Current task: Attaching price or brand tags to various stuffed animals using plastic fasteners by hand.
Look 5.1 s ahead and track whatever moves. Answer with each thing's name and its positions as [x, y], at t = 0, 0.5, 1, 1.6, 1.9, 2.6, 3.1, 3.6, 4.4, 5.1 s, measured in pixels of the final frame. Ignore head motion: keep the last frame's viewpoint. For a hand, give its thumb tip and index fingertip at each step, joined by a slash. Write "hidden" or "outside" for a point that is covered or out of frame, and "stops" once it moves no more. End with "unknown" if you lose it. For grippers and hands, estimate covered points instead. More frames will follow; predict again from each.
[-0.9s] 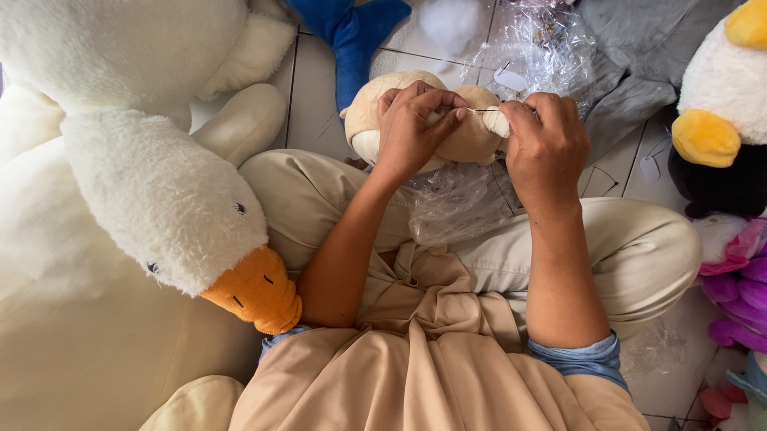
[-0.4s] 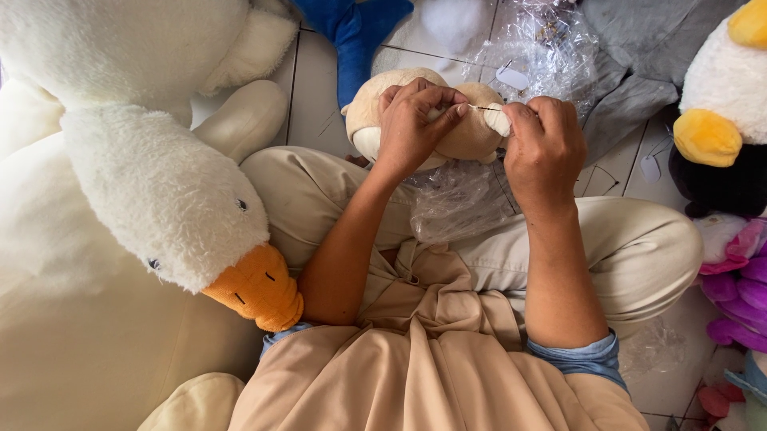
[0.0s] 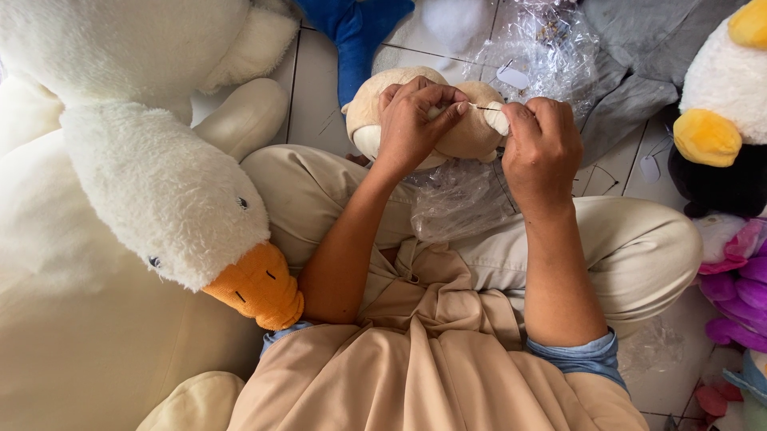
thin black plastic tag fastener: [488, 108] [488, 110] [487, 112] [483, 117] [482, 120] [480, 123] [475, 119] [483, 126] [484, 128] [491, 104]
small printed brand tag: hidden hidden hidden hidden hidden hidden [516, 109] [510, 138] [501, 121] [498, 118]
left hand: [468, 108]/[461, 105] [471, 113]/[462, 106] [468, 126]/[468, 106] [475, 126]/[469, 110] [476, 128]/[469, 114] [475, 129]/[470, 112] [462, 121]/[456, 118] [476, 125]/[470, 121] [477, 123]/[472, 114] [469, 126]/[477, 86]
right hand: [514, 111]/[506, 110] [508, 108]/[505, 109] [509, 111]/[504, 113] [506, 118]/[503, 121] [502, 122]/[500, 120] [491, 125]/[487, 120] [510, 116]/[516, 97] [526, 123]/[519, 107] [504, 110]/[506, 105] [499, 108]/[498, 89]

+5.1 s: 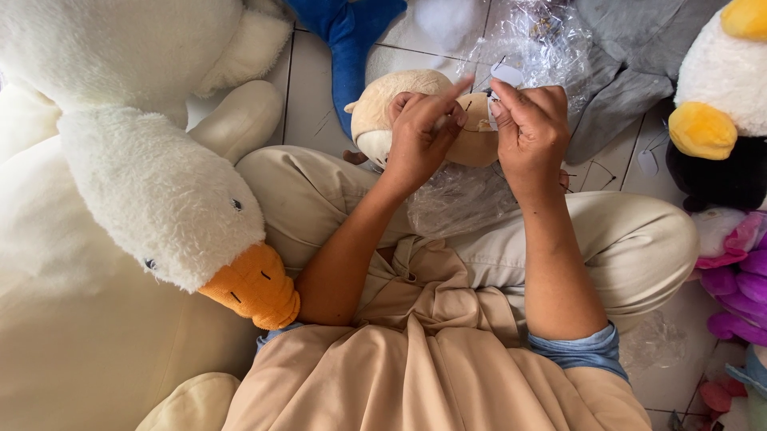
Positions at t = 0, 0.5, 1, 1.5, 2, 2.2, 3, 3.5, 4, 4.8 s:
small beige plush animal: [425, 120] [426, 120] [426, 121] [425, 121] [426, 121] [426, 121] [426, 122] [428, 118] [427, 119] [432, 99]
thin black plastic tag fastener: [485, 98] [475, 106] [472, 108] [471, 108] [469, 114] [469, 116] [463, 119] [453, 104] [465, 93] hidden
left hand: [463, 121]/[470, 81] [468, 116]/[465, 110] [467, 115]/[462, 113] [463, 115]/[461, 113] [466, 114]/[462, 110] [465, 116]/[460, 113] [458, 118]/[455, 123] [453, 106]/[449, 101] [469, 119]/[464, 107] [434, 92]/[408, 56]
right hand: [493, 103]/[492, 83] [483, 104]/[480, 94] [480, 104]/[474, 98] [479, 106]/[474, 99] [478, 107]/[479, 105] [477, 110]/[478, 110] [466, 111]/[469, 114] [528, 103]/[538, 82] [507, 99]/[502, 95] [466, 113]/[500, 78]

